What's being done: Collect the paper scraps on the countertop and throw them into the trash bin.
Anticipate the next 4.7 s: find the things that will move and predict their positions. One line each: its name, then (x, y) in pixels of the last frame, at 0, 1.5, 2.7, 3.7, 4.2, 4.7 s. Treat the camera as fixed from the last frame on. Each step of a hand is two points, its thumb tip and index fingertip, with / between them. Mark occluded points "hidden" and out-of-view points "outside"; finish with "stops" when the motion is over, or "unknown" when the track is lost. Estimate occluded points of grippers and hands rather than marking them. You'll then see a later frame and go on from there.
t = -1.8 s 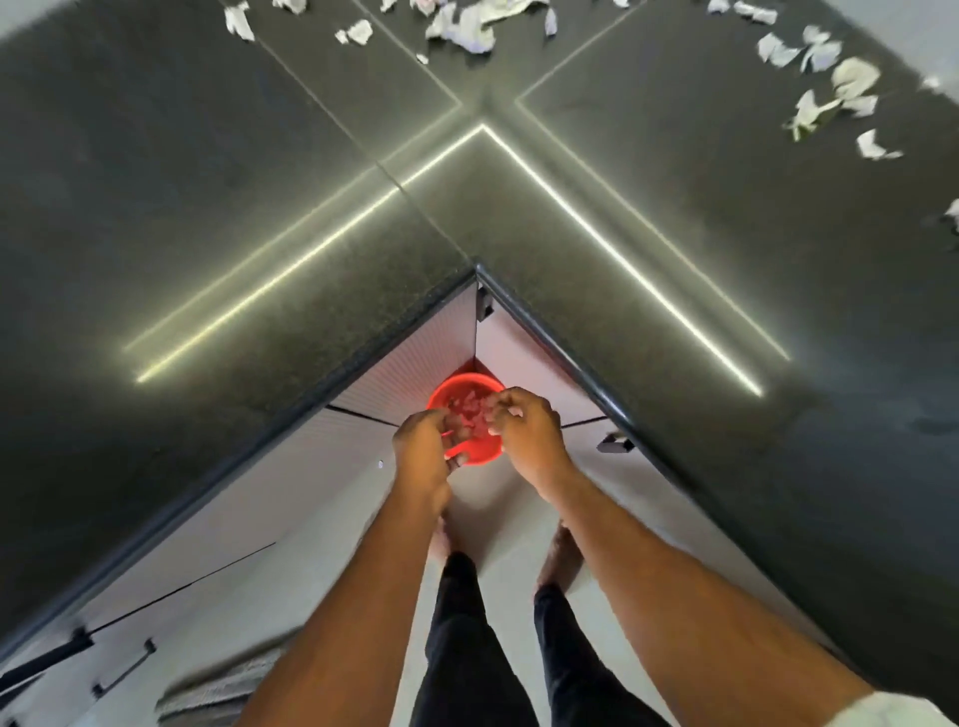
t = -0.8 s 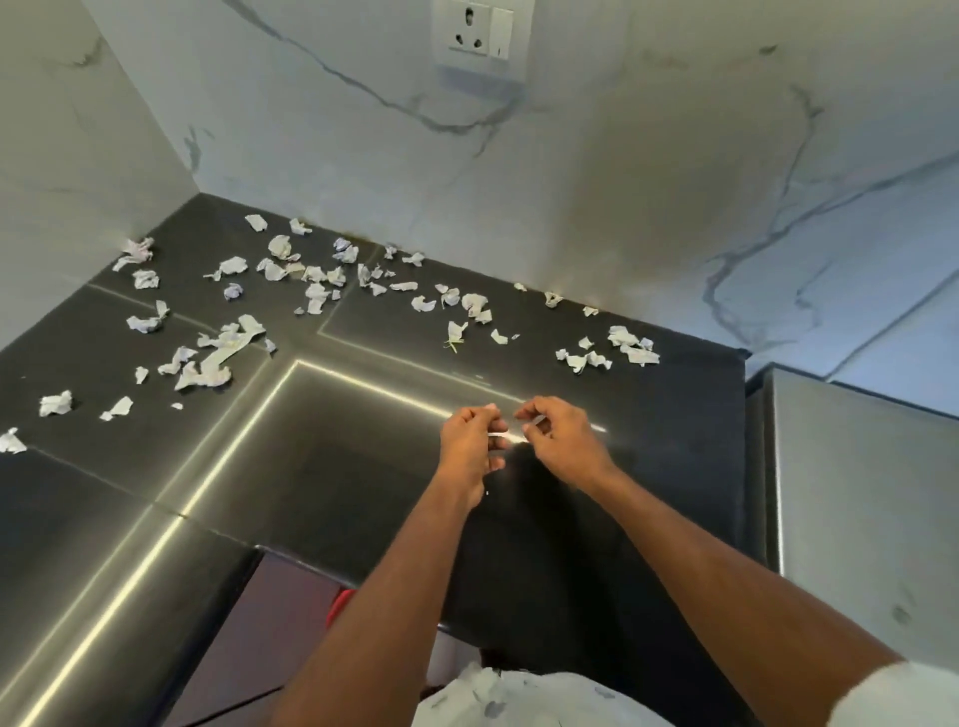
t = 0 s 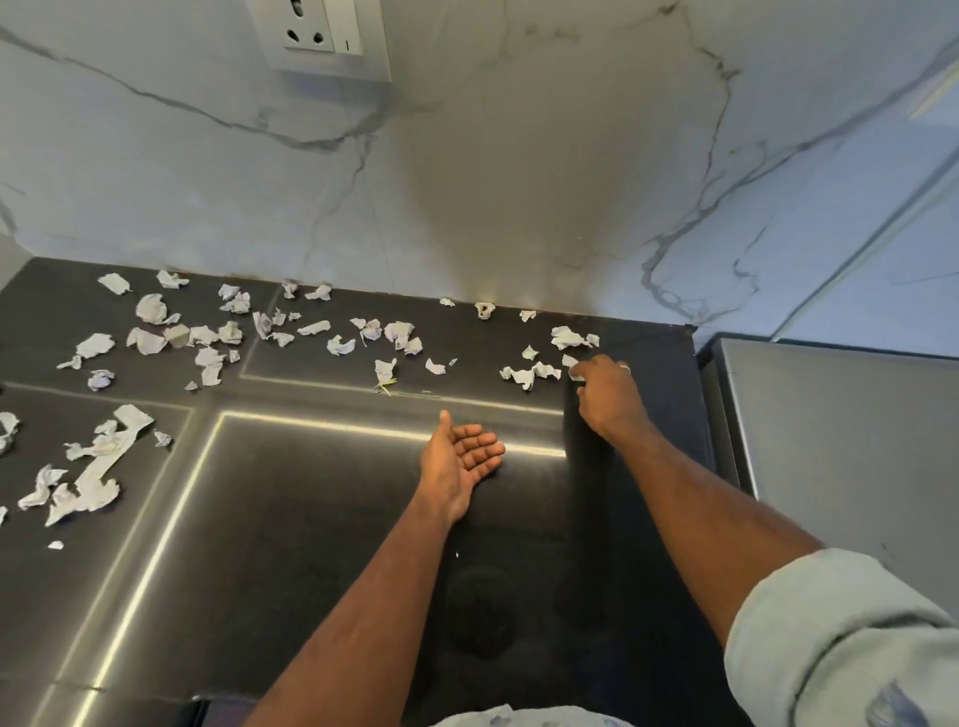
bunch of white paper scraps: (530, 373) (449, 427) (476, 410) (474, 401) (477, 408) (464, 407)
wide crumpled paper scrap: (571, 339) (571, 339) (562, 333) (539, 363) (527, 379) hidden
small flat paper scrap: (529, 352) (529, 352) (529, 352) (529, 352) (529, 352) (508, 366)
left hand: (446, 415)/(482, 433) (435, 405)/(464, 423) (467, 367)/(477, 386) (464, 358)/(471, 384) (456, 368)/(474, 390) (437, 372)/(456, 392)
right hand: (585, 388)/(573, 374) (449, 460)/(442, 455) (551, 361)/(543, 349) (564, 345)/(559, 328) (523, 378)/(529, 363) (512, 372)/(506, 357)

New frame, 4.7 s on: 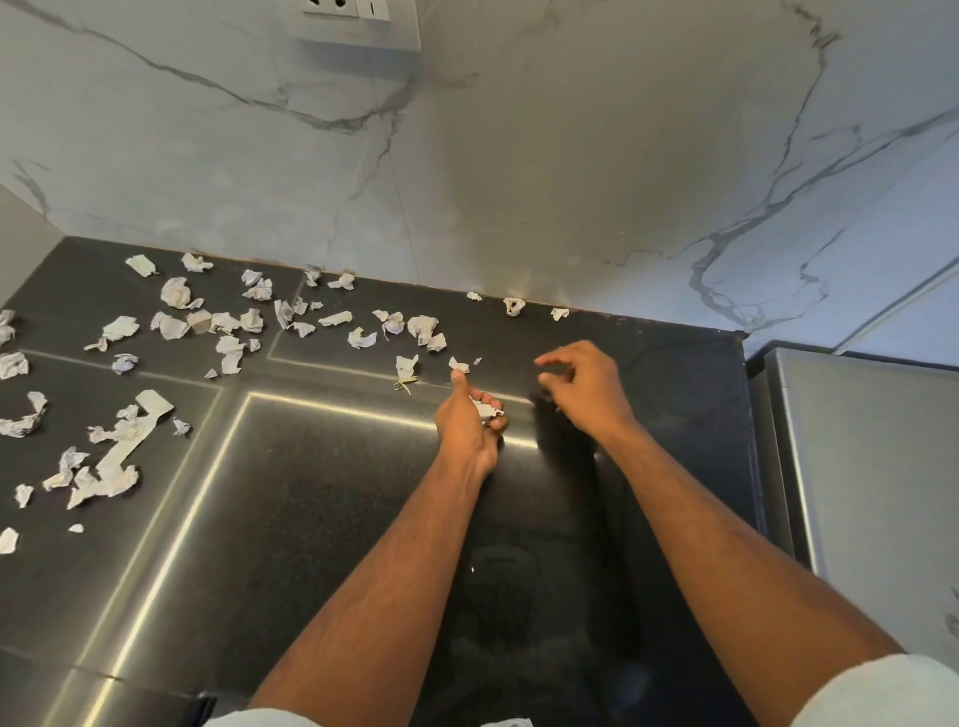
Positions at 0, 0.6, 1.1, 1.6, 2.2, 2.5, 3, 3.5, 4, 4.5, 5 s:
bunch of white paper scraps: (487, 411) (482, 407) (469, 397) (453, 400) (435, 427) (440, 462) (389, 550) (277, 652) (167, 606) (302, 477) (305, 472)
small flat paper scrap: (536, 368) (504, 387) hidden hidden hidden hidden hidden hidden hidden hidden hidden
curled paper scrap: (514, 306) (514, 306) (514, 306) (514, 306) (516, 356) (466, 431) hidden hidden hidden hidden hidden
left hand: (460, 373)/(478, 396) (455, 372)/(477, 390) (447, 363)/(464, 383) (432, 366)/(448, 386) (413, 389)/(431, 411) (414, 422)/(436, 440) (371, 522)/(405, 542) (269, 611)/(276, 644) (178, 560)/(165, 600) (293, 430)/(292, 457) (293, 426)/(297, 453)
right hand: (540, 377)/(534, 360) (502, 392)/(499, 383) (534, 351)/(528, 337) (550, 332)/(539, 335) (530, 357)/(521, 358) (465, 441)/(457, 427) (396, 571)/(390, 572) (278, 665)/(301, 626) (161, 639)/(205, 589) (378, 447)/(387, 424) (408, 389)/(393, 374)

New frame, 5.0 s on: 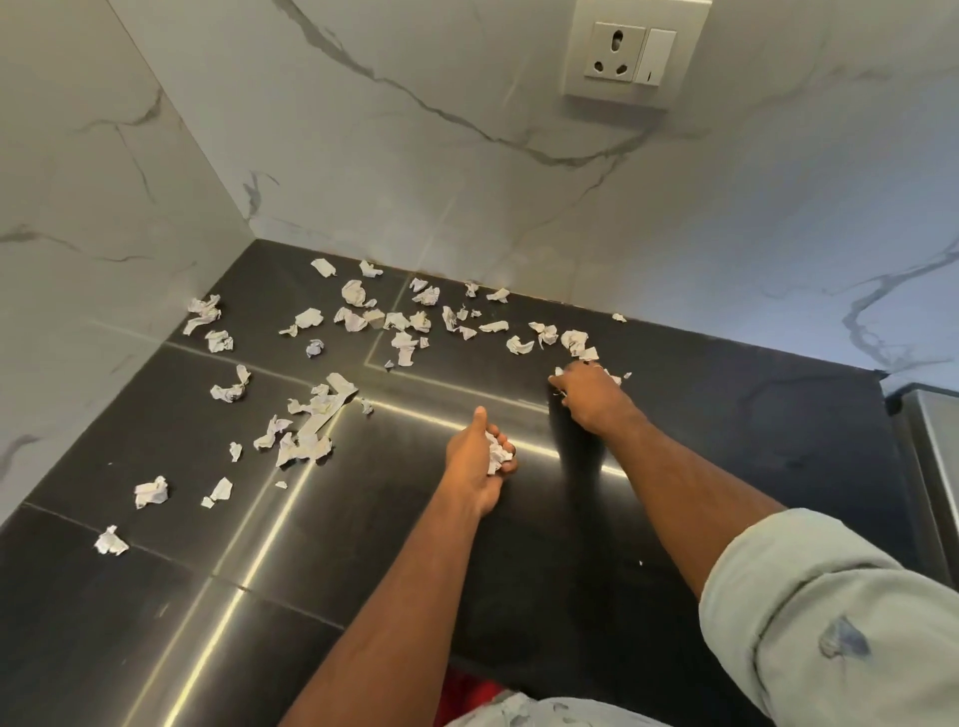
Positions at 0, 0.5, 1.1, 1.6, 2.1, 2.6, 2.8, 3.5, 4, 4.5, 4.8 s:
bunch of white paper scraps: (498, 454) (515, 440) (528, 422) (528, 425) (531, 441) (525, 415) (525, 414) (518, 422) (527, 408) (510, 391) (498, 397)
paper scrap with yellowish tail: (559, 375) (531, 410) hidden hidden hidden hidden hidden hidden hidden hidden hidden
small bent paper scrap: (616, 379) (616, 379) (611, 377) (586, 401) hidden hidden hidden hidden hidden hidden hidden
large crumpled paper scrap: (577, 343) (577, 343) (577, 343) (577, 343) (577, 343) (577, 343) (573, 343) (519, 399) hidden hidden hidden
left hand: (486, 413)/(496, 435) (504, 402)/(526, 417) (528, 387)/(532, 404) (522, 389)/(531, 405) (531, 397)/(536, 419) (518, 377)/(524, 396) (515, 376)/(522, 394) (508, 380)/(527, 393) (531, 369)/(536, 379) (515, 361)/(511, 372) (501, 363)/(498, 377)
right hand: (571, 393)/(552, 380) (527, 411)/(532, 395) (599, 373)/(611, 362) (599, 400)/(588, 399) (534, 430)/(563, 427) (594, 393)/(580, 360) (601, 373)/(578, 332) (531, 403)/(511, 390) (532, 403)/(527, 385) (614, 343)/(608, 315) (606, 345)/(595, 343)

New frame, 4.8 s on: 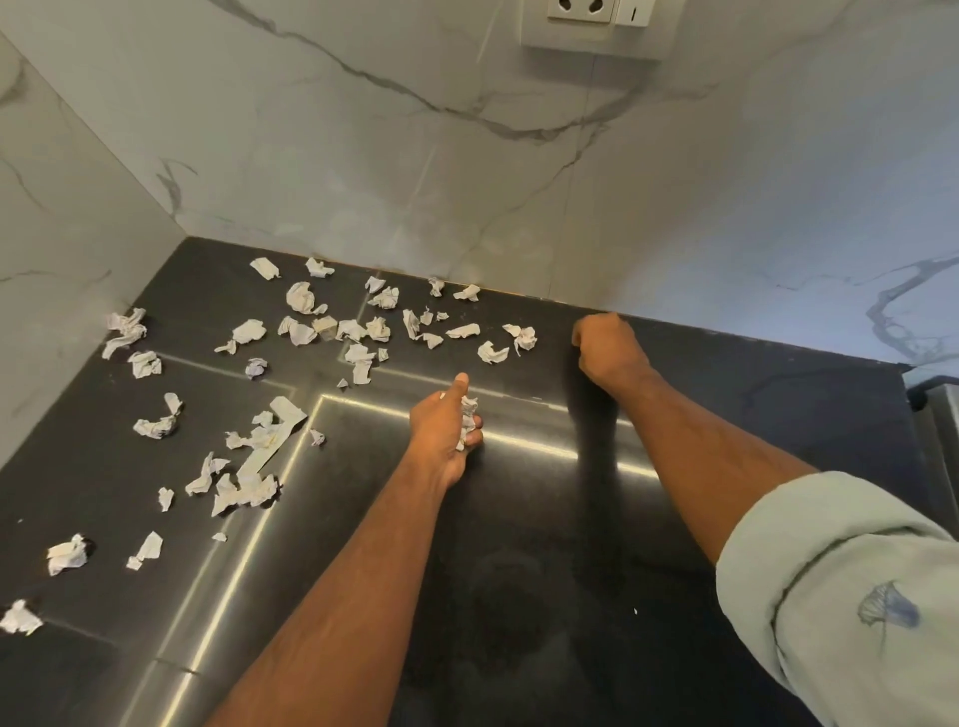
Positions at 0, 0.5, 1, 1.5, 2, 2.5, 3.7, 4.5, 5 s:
bunch of white paper scraps: (468, 421) (463, 429) (456, 416) (446, 409) (431, 421) (410, 431) (379, 423) (387, 416) (378, 432)
ragged paper scrap: (520, 337) (517, 348) (461, 384) hidden hidden hidden hidden hidden hidden
curved paper scrap: (491, 352) (491, 352) (491, 352) (491, 352) (489, 352) (425, 391) hidden hidden hidden
short paper strip: (463, 331) (463, 331) (463, 331) (463, 331) (463, 331) (463, 331) (433, 376) hidden hidden
twisted paper scrap: (411, 324) (411, 324) (411, 324) (411, 324) (411, 324) (411, 324) (411, 324) (406, 317) (398, 370)
left hand: (470, 381)/(467, 398) (464, 388)/(461, 404) (444, 377)/(460, 390) (445, 386)/(461, 391) (433, 388)/(425, 401) (406, 393)/(411, 401) (370, 380)/(373, 393) (383, 386)/(377, 397) (379, 397)/(383, 398)
right hand: (592, 349)/(579, 345) (532, 353)/(514, 348) (465, 398)/(458, 382) (450, 428)/(451, 423) (488, 362)/(478, 340) (421, 396)/(420, 380) (435, 378)/(430, 376) (397, 317)/(407, 303) (395, 366)/(389, 348)

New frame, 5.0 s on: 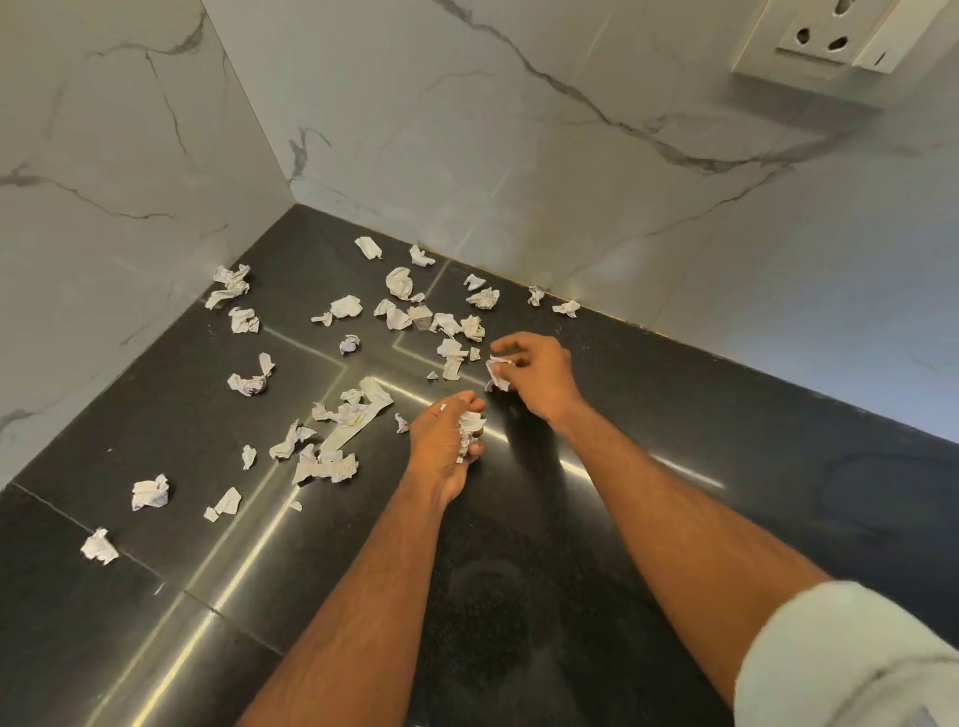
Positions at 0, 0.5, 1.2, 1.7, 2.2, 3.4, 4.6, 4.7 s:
bunch of white paper scraps: (469, 432) (491, 422) (460, 426) (471, 424) (497, 406) (472, 416) (406, 593) (385, 611)
crumpled white paper scrap: (566, 307) (566, 307) (566, 307) (566, 307) (566, 307) (568, 337) (470, 576) (447, 603)
left hand: (477, 397)/(479, 398) (497, 391)/(499, 395) (464, 399)/(459, 402) (478, 392)/(484, 394) (510, 377)/(509, 383) (486, 391)/(482, 399) (424, 552)/(429, 557) (402, 569)/(408, 575)
right hand: (497, 369)/(493, 350) (499, 403)/(495, 376) (494, 394)/(490, 355) (479, 398)/(478, 394) (504, 384)/(511, 355) (568, 337)/(574, 345) (473, 584)/(469, 573) (446, 618)/(441, 603)

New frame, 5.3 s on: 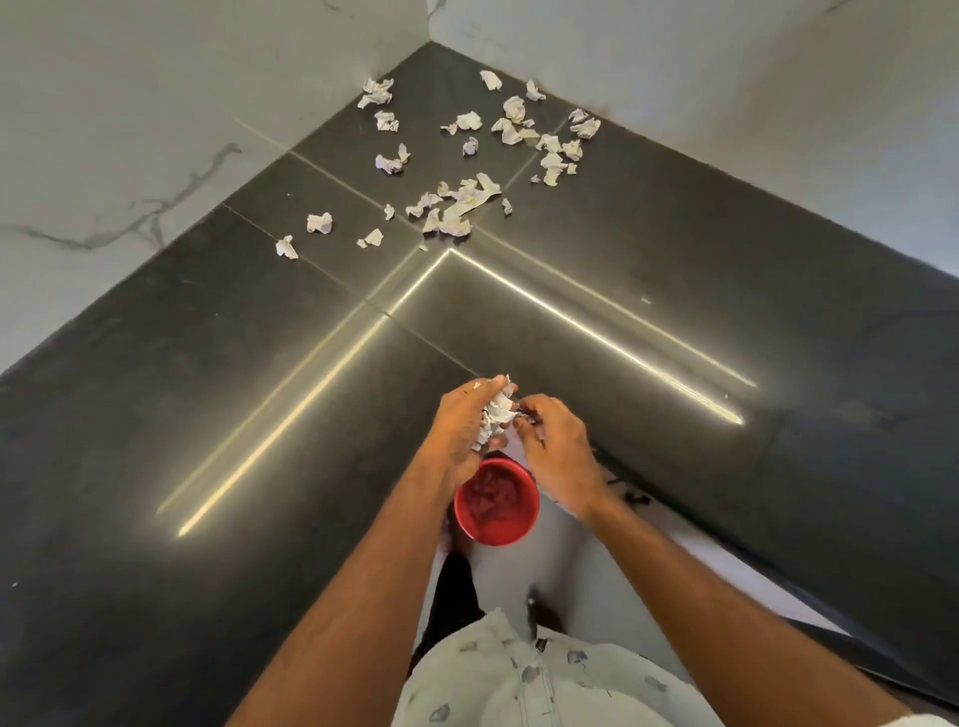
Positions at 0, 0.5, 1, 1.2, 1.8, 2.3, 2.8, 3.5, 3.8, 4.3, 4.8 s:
bunch of white paper scraps: (496, 417) (508, 538) (515, 544) (514, 522) hidden hidden hidden hidden hidden hidden hidden
crumpled white paper scrap: (524, 415) (558, 533) hidden hidden hidden hidden hidden hidden hidden hidden hidden
torn white paper scrap: (456, 228) (456, 228) (456, 228) (456, 228) (456, 228) (456, 228) (456, 228) (456, 228) (456, 228) (450, 244) (426, 262)
left hand: (509, 385)/(515, 397) (506, 514)/(513, 519) (501, 506)/(502, 515) (505, 503)/(506, 507) unknown
right hand: (518, 423)/(514, 415) (548, 535)/(541, 521) (526, 521)/(521, 511) (520, 511)/(517, 508) unknown

